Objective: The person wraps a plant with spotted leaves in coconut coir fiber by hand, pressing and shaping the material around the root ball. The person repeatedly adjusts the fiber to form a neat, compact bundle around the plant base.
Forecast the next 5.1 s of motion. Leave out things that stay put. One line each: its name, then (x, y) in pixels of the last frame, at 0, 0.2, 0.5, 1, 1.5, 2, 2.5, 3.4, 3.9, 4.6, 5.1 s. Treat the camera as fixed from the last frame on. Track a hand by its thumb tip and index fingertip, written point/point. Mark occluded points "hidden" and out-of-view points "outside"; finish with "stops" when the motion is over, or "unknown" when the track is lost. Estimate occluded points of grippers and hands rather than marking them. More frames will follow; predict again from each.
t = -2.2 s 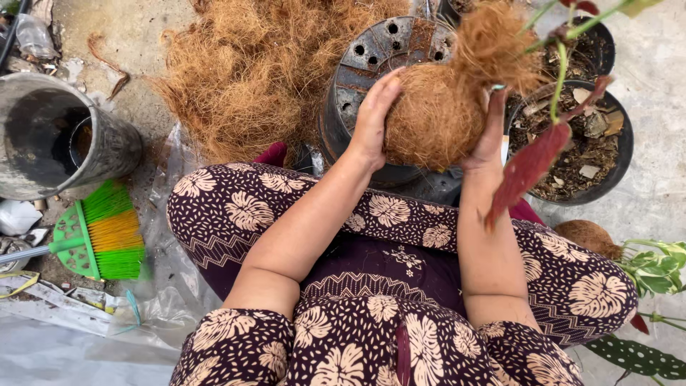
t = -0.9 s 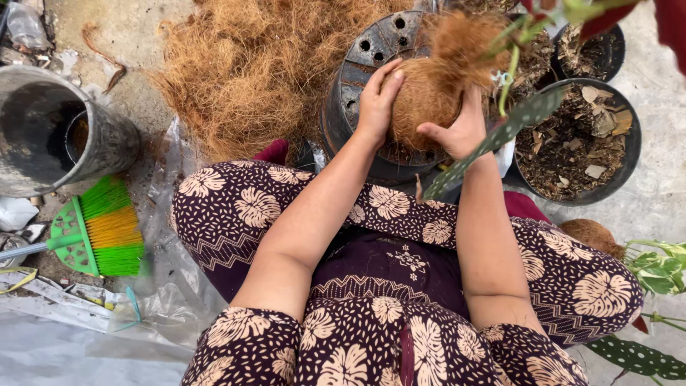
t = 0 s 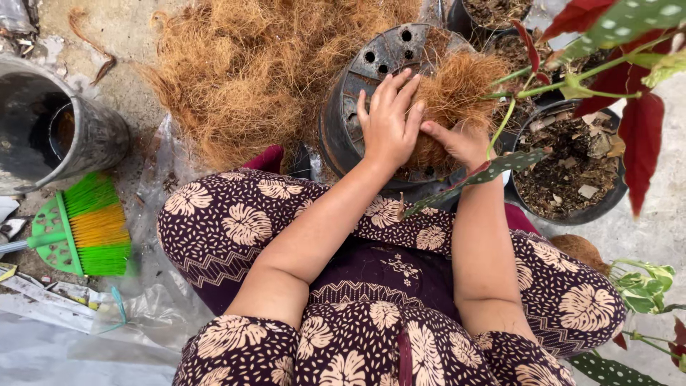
spotted-leaf plant with coir-wrapped root ball: (439, 116) (437, 115) (435, 113) (431, 114) (431, 107) (430, 104) (426, 105) (440, 110) (392, 107) (367, 107) (360, 116)
left hand: (418, 105)/(413, 79) (409, 102)/(411, 82) (405, 92)/(411, 78) (410, 77)/(431, 77) (412, 70)/(429, 67) (402, 61)/(424, 65) (383, 78)/(410, 73) (436, 129)/(417, 63) (403, 88)/(391, 68) (370, 80)/(377, 67) (361, 92)/(364, 71)
right hand: (424, 127)/(433, 101) (417, 121)/(430, 98) (417, 107)/(427, 89) (405, 118)/(450, 113) (445, 108)/(480, 100) (418, 111)/(463, 89) (385, 120)/(449, 99) (452, 122)/(487, 76) (423, 124)/(439, 85) (405, 90)/(405, 57) (372, 102)/(392, 64)

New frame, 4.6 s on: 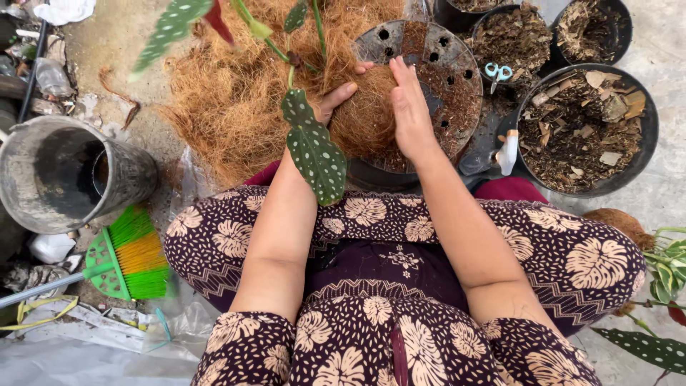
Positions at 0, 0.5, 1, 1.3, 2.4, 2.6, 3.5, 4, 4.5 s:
spotted-leaf plant with coir-wrapped root ball: (362, 109) (358, 119) (363, 116) (368, 108) (358, 91) (362, 79) (378, 89) (378, 88) (384, 88)
left hand: (359, 84)/(365, 70) (355, 96)/(356, 77) (363, 92)/(368, 74) (358, 85)/(369, 67) (316, 66)/(336, 51) (315, 51)/(342, 40) (345, 51)/(369, 37) (350, 47)/(365, 26) (357, 57)/(370, 46)
right hand: (395, 87)/(392, 56) (364, 103)/(380, 65) (397, 89)/(392, 64) (418, 70)/(387, 57) (436, 71)/(418, 55) (427, 99)/(405, 110) (532, 90)/(520, 100) (649, 94)/(619, 118) (411, 222)/(396, 216)

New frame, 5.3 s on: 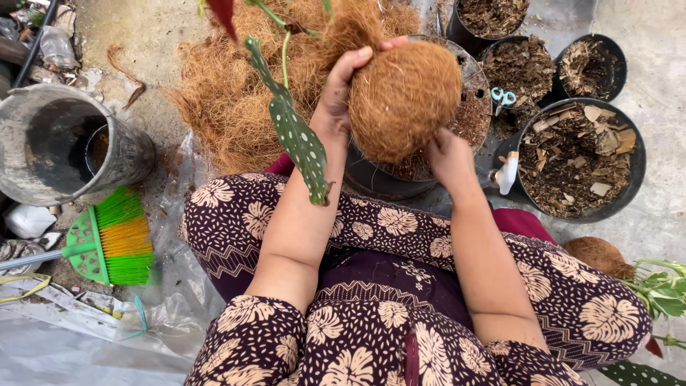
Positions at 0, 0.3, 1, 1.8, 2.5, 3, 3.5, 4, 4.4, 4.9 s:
spotted-leaf plant with coir-wrapped root ball: (403, 99) (404, 138) (403, 135) (416, 105) (389, 90) (395, 132) (400, 123) (414, 124) (419, 113) (399, 108)
left hand: (366, 54)/(395, 46) (383, 106)/(403, 99) (403, 108)/(407, 86) (388, 94)/(390, 87) (343, 57)/(361, 54) (396, 114)/(403, 97) (423, 101)/(396, 82) (434, 116)/(419, 70) (432, 92)/(415, 70) (393, 57)/(392, 50)
right hand: (429, 139)/(433, 140) (466, 103)/(470, 123) (444, 103)/(453, 121) (395, 128)/(385, 125) (433, 126)/(427, 126) (446, 114)/(445, 129) (428, 103)/(425, 101) (444, 101)/(438, 99) (399, 159)/(397, 168) (419, 134)/(413, 128)

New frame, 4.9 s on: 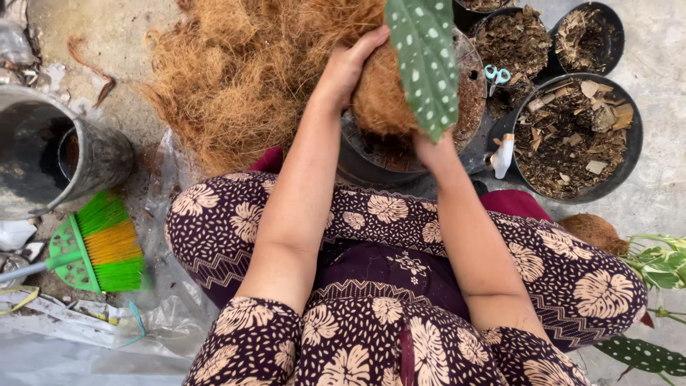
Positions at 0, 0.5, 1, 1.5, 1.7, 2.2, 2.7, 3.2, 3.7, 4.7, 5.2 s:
spotted-leaf plant with coir-wrapped root ball: (388, 91) (355, 117) (327, 129) (401, 94) (397, 103) (405, 94) (409, 127) (414, 122) (405, 115) (408, 125) (408, 119)
left hand: (380, 36)/(378, 28) (340, 95)/(368, 79) (317, 62)/(270, 53) (393, 77)/(377, 58) (400, 79)/(383, 59) (393, 58)/(406, 40) (427, 110)/(410, 67) (442, 107)/(403, 61) (422, 96)/(412, 70) (416, 107)/(406, 70) (432, 97)/(395, 65)
right hand: (411, 116)/(404, 110) (387, 97)/(387, 98) (352, 71)/(366, 66) (379, 125)/(379, 140) (361, 161)/(365, 173) (428, 116)/(418, 110) (457, 97)/(455, 96) (449, 98)/(442, 99) (416, 118)/(416, 128) (457, 92)/(454, 106) (435, 95)/(437, 102)

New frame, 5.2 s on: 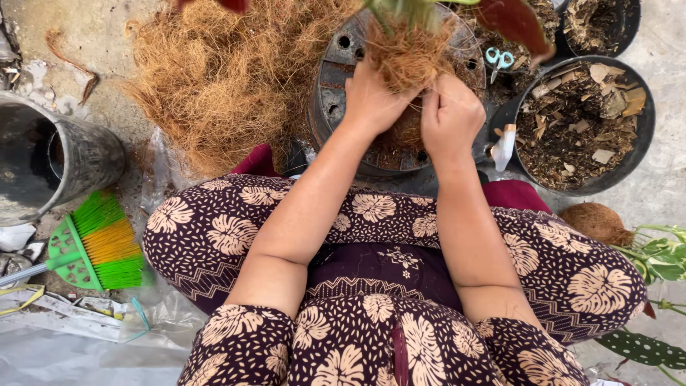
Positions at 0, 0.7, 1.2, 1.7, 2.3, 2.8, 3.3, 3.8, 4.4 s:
spotted-leaf plant with coir-wrapped root ball: (405, 107) (408, 77) (402, 108) (398, 108) (399, 109) (396, 75) (399, 105) (394, 105) (394, 96)
left hand: (430, 84)/(391, 49) (387, 39)/(390, 25) (388, 90)/(386, 61) (405, 97)/(395, 60) (418, 107)/(406, 52) (383, 44)/(374, 26) (373, 92)/(405, 50) (414, 99)/(394, 53) (405, 83)/(388, 52)
right hand: (432, 83)/(435, 90) (382, 142)/(383, 161) (448, 95)/(441, 103) (444, 88)/(447, 99) (433, 72)/(439, 73) (397, 135)/(398, 154) (442, 86)/(427, 84) (438, 88)/(435, 93) (399, 111)/(398, 115)

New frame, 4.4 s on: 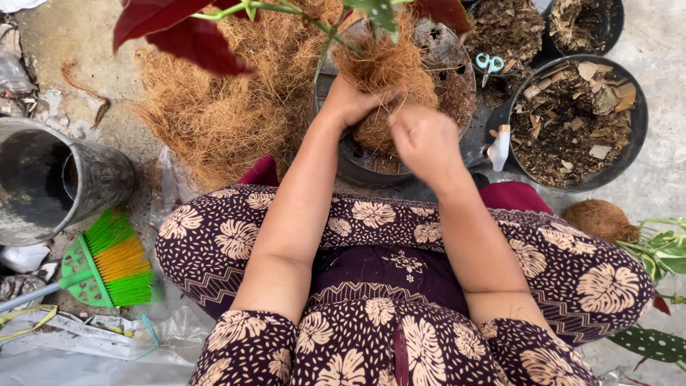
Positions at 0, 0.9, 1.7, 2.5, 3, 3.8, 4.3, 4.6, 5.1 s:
spotted-leaf plant with coir-wrapped root ball: (390, 105) (389, 118) (391, 114) (384, 87) (391, 111) (392, 111) (388, 78) (393, 111) (387, 119)
left hand: (400, 92)/(382, 64) (384, 109)/(391, 68) (410, 113)/(399, 76) (350, 63)/(374, 31) (392, 101)/(383, 68) (411, 94)/(401, 59) (368, 54)/(373, 35) (388, 100)/(399, 74) (405, 117)/(401, 76)
right hand: (395, 118)/(394, 122) (451, 95)/(447, 109) (429, 86)/(423, 80) (405, 119)/(398, 115) (445, 86)/(442, 96) (426, 92)/(425, 93) (375, 129)/(376, 137) (434, 82)/(421, 83) (421, 87)/(417, 89)

